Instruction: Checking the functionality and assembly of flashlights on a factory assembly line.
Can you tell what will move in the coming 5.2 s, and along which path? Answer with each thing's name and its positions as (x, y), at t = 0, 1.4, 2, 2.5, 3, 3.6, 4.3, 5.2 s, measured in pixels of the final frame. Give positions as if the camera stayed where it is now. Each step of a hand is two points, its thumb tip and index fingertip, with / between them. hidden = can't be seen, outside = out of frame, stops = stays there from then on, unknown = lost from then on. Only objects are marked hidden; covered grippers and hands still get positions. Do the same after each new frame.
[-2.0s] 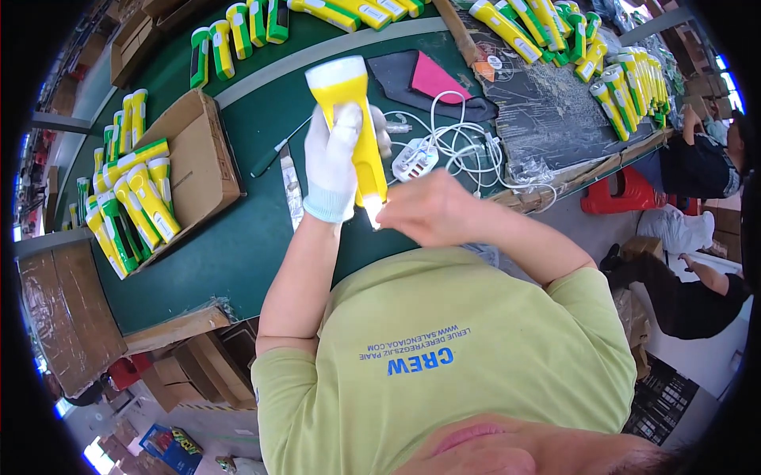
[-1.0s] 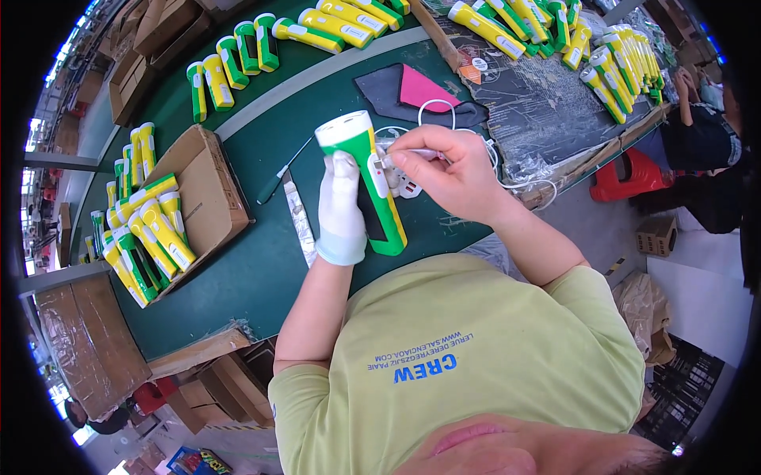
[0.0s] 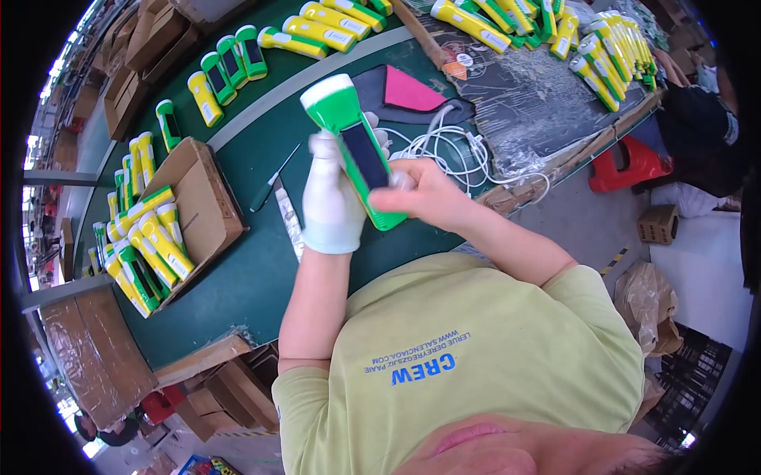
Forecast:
yellow and green flashlight: (354, 151) (485, 15) (488, 8) outside stops
yellow and green flashlight: (293, 43) (293, 43) (293, 43) (293, 43) (293, 43) (293, 43) (296, 46) (368, 157)
white charging cable with plug: (449, 148) (459, 117) (455, 127) (455, 128) (440, 136) (459, 99) (460, 112) (460, 173)
left hand: (317, 128)/(348, 113) (294, 59)/(297, 63) (317, 71)/(302, 62) (325, 71)/(318, 65) (327, 74)/(320, 68) (333, 73)/(316, 55) (306, 39)/(307, 54) (312, 183)/(326, 141)
right hand: (372, 199)/(368, 190) (482, 53)/(480, 43) (494, 39)/(491, 31) (438, 3)/(440, 8) outside outside (469, 4)/(471, 11) (420, 127)/(397, 111)

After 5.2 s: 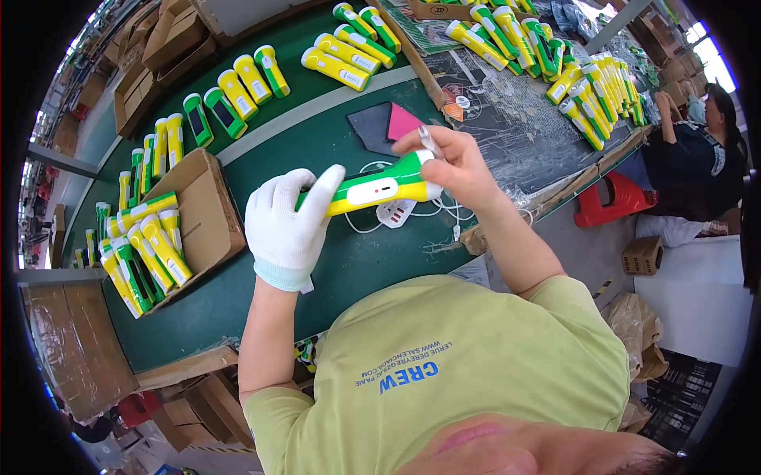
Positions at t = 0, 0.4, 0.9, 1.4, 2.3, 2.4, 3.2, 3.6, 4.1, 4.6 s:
yellow and green flashlight: (371, 189) (381, 184) (319, 192) (329, 169) (343, 208) (345, 208) (336, 187) (465, 61) (484, 73) (484, 73)
yellow and green flashlight: (335, 69) (335, 69) (335, 69) (335, 69) (335, 69) (335, 69) (335, 69) (335, 69) (322, 80) (356, 155)
white charging cable with plug: (449, 207) (446, 207) (421, 195) (411, 147) (416, 145) (416, 145) (420, 148) (457, 164) (477, 168) (437, 192)
left hand: (317, 208)/(336, 171) (375, 207)/(362, 163) (301, 168)/(324, 165) (330, 156)/(329, 147) (301, 167)/(362, 167) (304, 166)/(363, 170) (340, 169)/(336, 154) (360, 151)/(349, 124) (321, 96)/(315, 77) (285, 143)/(296, 147)
right hand: (418, 165)/(398, 149) (407, 170)/(400, 154) (402, 167)/(395, 157) (362, 203)/(355, 200) (374, 186)/(369, 185) (373, 184)/(368, 181) (389, 220)/(390, 178) (476, 83)/(494, 70) (490, 124)/(507, 127) (412, 165)/(408, 104)

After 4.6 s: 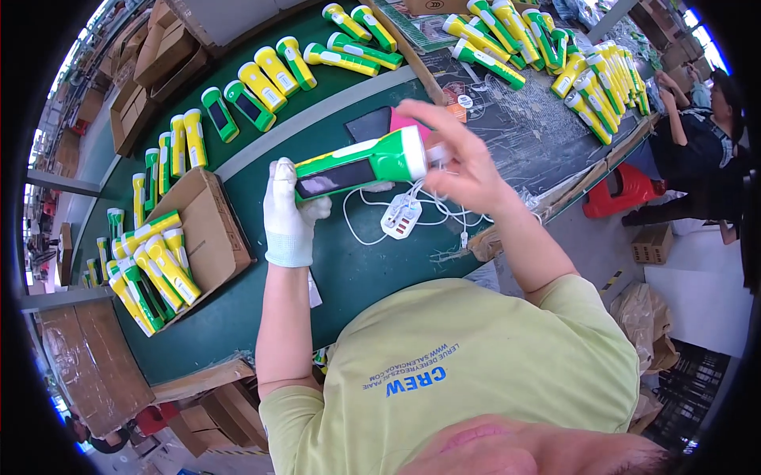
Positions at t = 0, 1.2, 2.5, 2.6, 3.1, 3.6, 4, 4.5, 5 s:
yellow and green flashlight: (357, 166) (341, 191) (354, 221) (351, 223) (321, 212) (442, 90) (485, 58) stops
yellow and green flashlight: (220, 114) (220, 114) (220, 114) (220, 114) (220, 114) (220, 114) (220, 114) (229, 111) (363, 178)
white charging cable with plug: (442, 208) (430, 160) (419, 156) (418, 156) (439, 183) (452, 176) (456, 165) (446, 177) (438, 199)
left hand: (281, 161)/(294, 162) (329, 172)/(342, 169) (314, 188)/(366, 180) (325, 199)/(363, 183) (270, 196)/(326, 177) (340, 188)/(336, 164) (252, 135)/(241, 136) (219, 139)/(230, 133) (337, 225)/(334, 190)
right hand: (414, 179)/(407, 114) (379, 217)/(365, 210) (387, 200)/(381, 194) (389, 204)/(384, 198) (432, 158)/(441, 153) (470, 124)/(482, 109) (468, 100)/(477, 89) (467, 143)/(468, 136) (425, 119)/(401, 134)

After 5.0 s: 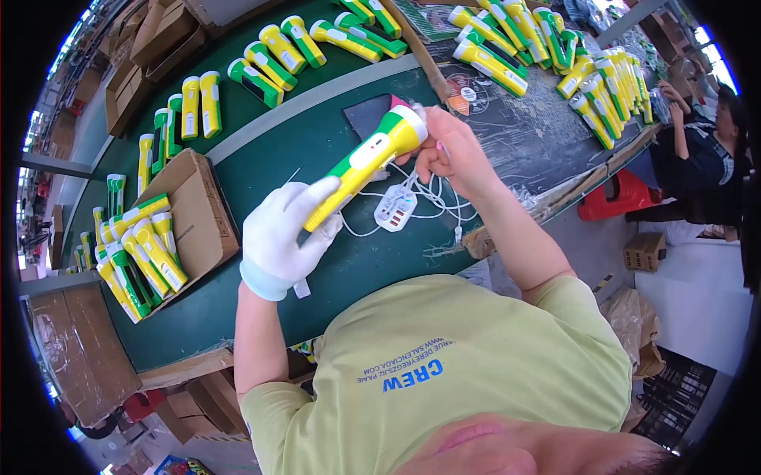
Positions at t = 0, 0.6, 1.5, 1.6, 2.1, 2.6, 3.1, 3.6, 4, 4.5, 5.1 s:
yellow and green flashlight: (363, 169) (359, 191) (345, 194) (343, 196) (366, 190) (357, 216) (351, 213) (313, 189) (327, 195) (358, 175) (494, 25)
white charging cable with plug: (438, 194) (428, 207) (419, 165) (421, 175) (430, 169) (426, 153) (423, 157) (434, 176) (435, 166) (461, 173) (467, 145)
left hand: (330, 215)/(329, 178) (363, 179)/(367, 166) (349, 177)/(354, 166) (344, 171)/(355, 159) (336, 168)/(370, 163) (318, 176)/(374, 177) (342, 193)/(349, 165) (277, 167)/(314, 158) (286, 159)/(330, 155) (373, 167)/(363, 145) (274, 133)/(278, 127)
right hand: (430, 109)/(403, 124) (420, 160)/(404, 144) (375, 227)/(368, 224) (381, 257)/(374, 255) (387, 219)/(373, 223) (387, 193)/(380, 190) (385, 209)/(386, 204) (477, 191)/(476, 176) (389, 231)/(401, 206) (393, 215)/(391, 178) (491, 51)/(511, 43)

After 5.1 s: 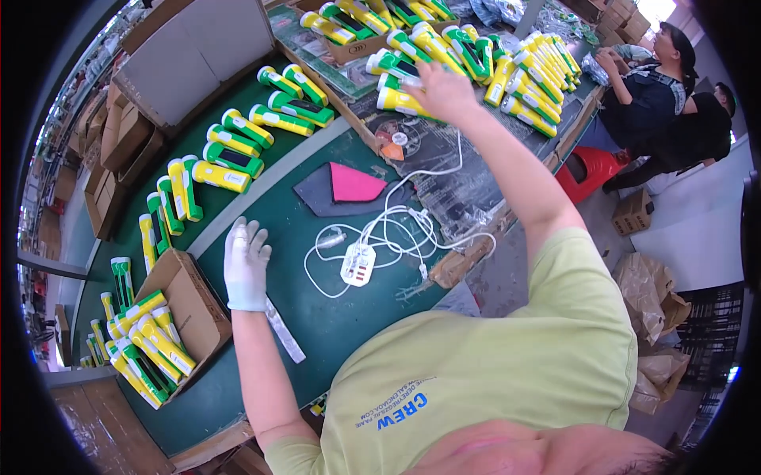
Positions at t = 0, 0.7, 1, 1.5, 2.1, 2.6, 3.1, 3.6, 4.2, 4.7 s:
yellow and green flashlight: (221, 177) (234, 172) (286, 212) (283, 251) (300, 254) (287, 254) (316, 269) (314, 276) (297, 256) (322, 256)
white charging cable with plug: (410, 190) (387, 216) (374, 240) (366, 251) (360, 217) (369, 238) (376, 205) (344, 229) (373, 219) (377, 223)
left hand: (236, 228)/(241, 219) (250, 177)/(238, 170) (311, 220)/(287, 197) (263, 230)/(288, 220) (295, 235)/(298, 226) (267, 231)/(293, 221) (273, 244)/(320, 231) (281, 252)/(304, 238) (284, 239)/(298, 231) (299, 246)/(308, 227)
right hand: (405, 94)/(422, 78) (405, 183)/(405, 177) (362, 207)/(356, 188) (359, 254)/(345, 238) (331, 271)/(321, 270) (349, 319)/(336, 317) (328, 240)/(324, 239) (341, 271)/(330, 268) (344, 301)/(345, 260) (365, 283)/(344, 257)

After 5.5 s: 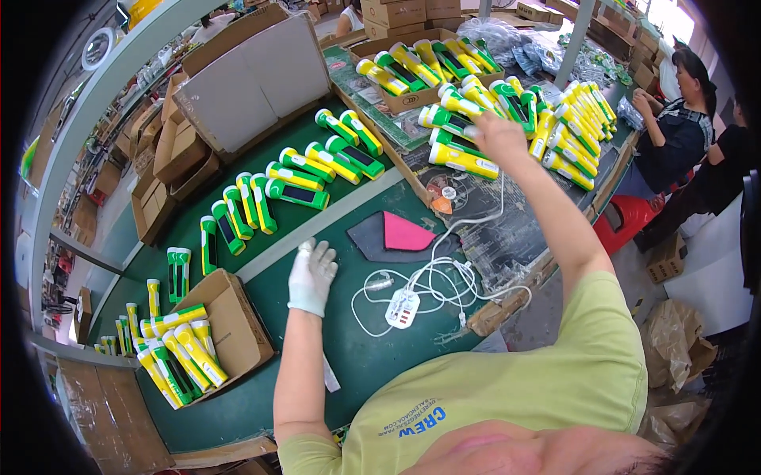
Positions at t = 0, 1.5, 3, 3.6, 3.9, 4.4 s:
yellow and green flashlight: (466, 108) (449, 132) (449, 132) hidden hidden hidden
yellow and green flashlight: (297, 194) (371, 304) (345, 291) (347, 294) (364, 308) (368, 321)
white charging cable with plug: (454, 232) (443, 309) (415, 281) (412, 281) (412, 261) (408, 260)
left hand: (303, 243)/(312, 239) (357, 319)/(358, 302) (327, 270)/(350, 266) (334, 272)/(345, 271) (320, 290)/(364, 278) (325, 299)/(369, 288)
right hand: (474, 139)/(477, 129) (401, 306)/(372, 254) (391, 364)/(387, 364) (389, 362)/(377, 358) (393, 301)/(383, 299) (378, 299)/(372, 295)

